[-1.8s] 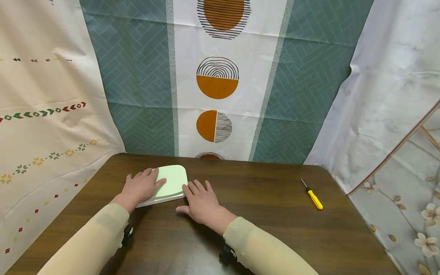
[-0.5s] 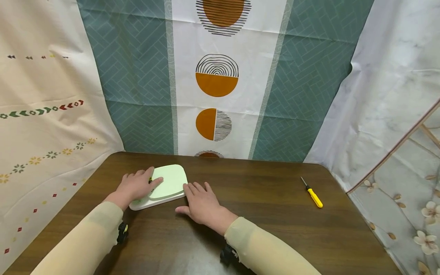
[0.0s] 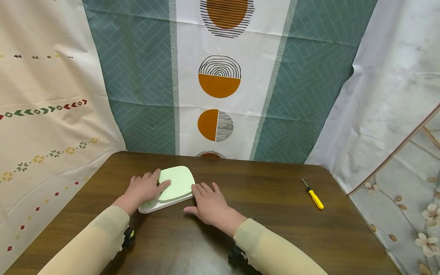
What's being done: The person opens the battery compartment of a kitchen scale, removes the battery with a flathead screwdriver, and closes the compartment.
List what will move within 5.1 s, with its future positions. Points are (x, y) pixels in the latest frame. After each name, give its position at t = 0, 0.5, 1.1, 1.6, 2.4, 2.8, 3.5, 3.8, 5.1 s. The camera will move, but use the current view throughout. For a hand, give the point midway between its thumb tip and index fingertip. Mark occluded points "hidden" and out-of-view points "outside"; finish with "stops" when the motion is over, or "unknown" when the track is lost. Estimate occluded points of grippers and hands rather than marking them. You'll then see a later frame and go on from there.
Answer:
white and pale green kitchen scale: (168, 188) (178, 190) (192, 190) (208, 193) (217, 196) (217, 198) (220, 200) (222, 201) (227, 200)
left hand: (162, 177) (171, 179) (186, 179) (201, 183) (208, 194) (209, 198) (212, 204) (215, 208) (216, 205)
right hand: (186, 198) (196, 198) (211, 197) unknown

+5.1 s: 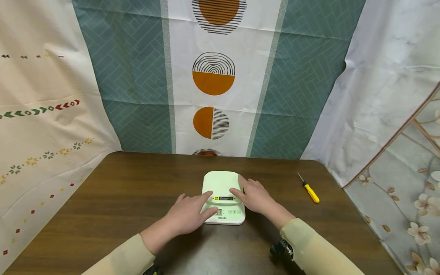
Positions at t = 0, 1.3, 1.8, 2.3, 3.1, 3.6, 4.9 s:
white and pale green kitchen scale: (223, 197) (224, 195) (223, 194) (224, 187) (228, 168) (228, 162) (226, 176)
left hand: (213, 202) (213, 182) (212, 180) (212, 170) (213, 155) (212, 155) (215, 178)
right hand: (233, 183) (234, 184) (233, 182) (237, 171) (245, 157) (243, 156) (234, 179)

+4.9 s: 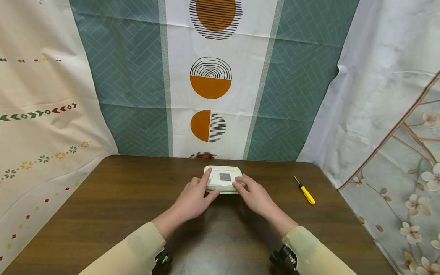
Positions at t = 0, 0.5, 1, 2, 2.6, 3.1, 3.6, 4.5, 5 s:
white and pale green kitchen scale: (223, 179) (223, 183) (222, 186) (222, 186) (222, 186) (224, 186) (225, 188) (224, 189) (220, 190)
small white battery cover: (214, 180) (214, 186) (212, 191) (212, 190) (213, 191) (215, 191) (220, 196) (224, 199) (225, 199)
left hand: (212, 181) (212, 189) (211, 195) (210, 171) (209, 171) (205, 174) (203, 182) (199, 195) (196, 202)
right hand: (231, 182) (230, 190) (229, 198) (222, 213) (221, 220) (226, 217) (231, 213) (236, 208) (235, 204)

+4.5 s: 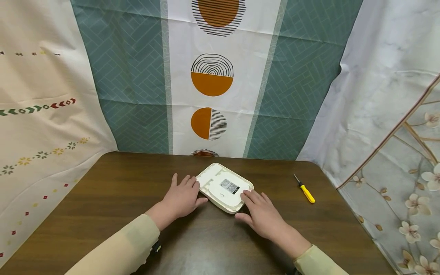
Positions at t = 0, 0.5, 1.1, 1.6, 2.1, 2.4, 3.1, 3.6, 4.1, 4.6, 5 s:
white and pale green kitchen scale: (224, 187) (221, 188) (217, 189) (216, 190) stops
left hand: (199, 193) (197, 200) (195, 208) (194, 214) (195, 217) (194, 219) (205, 192) (208, 191) (207, 195) (208, 195) unknown
right hand: (237, 206) (235, 202) (234, 199) (233, 199) (233, 199) (233, 200) (227, 193) (224, 195) (223, 197) (222, 198) (224, 202)

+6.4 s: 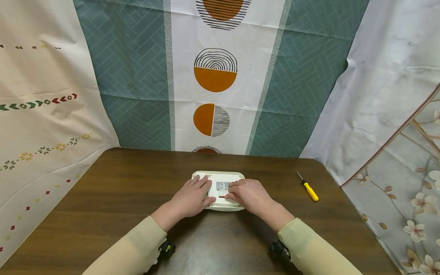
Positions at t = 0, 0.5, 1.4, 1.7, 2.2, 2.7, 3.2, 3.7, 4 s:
small white battery cover: (225, 195) (225, 195) (226, 195) (226, 195) (226, 194) (227, 193) (228, 193) (230, 190) (235, 188)

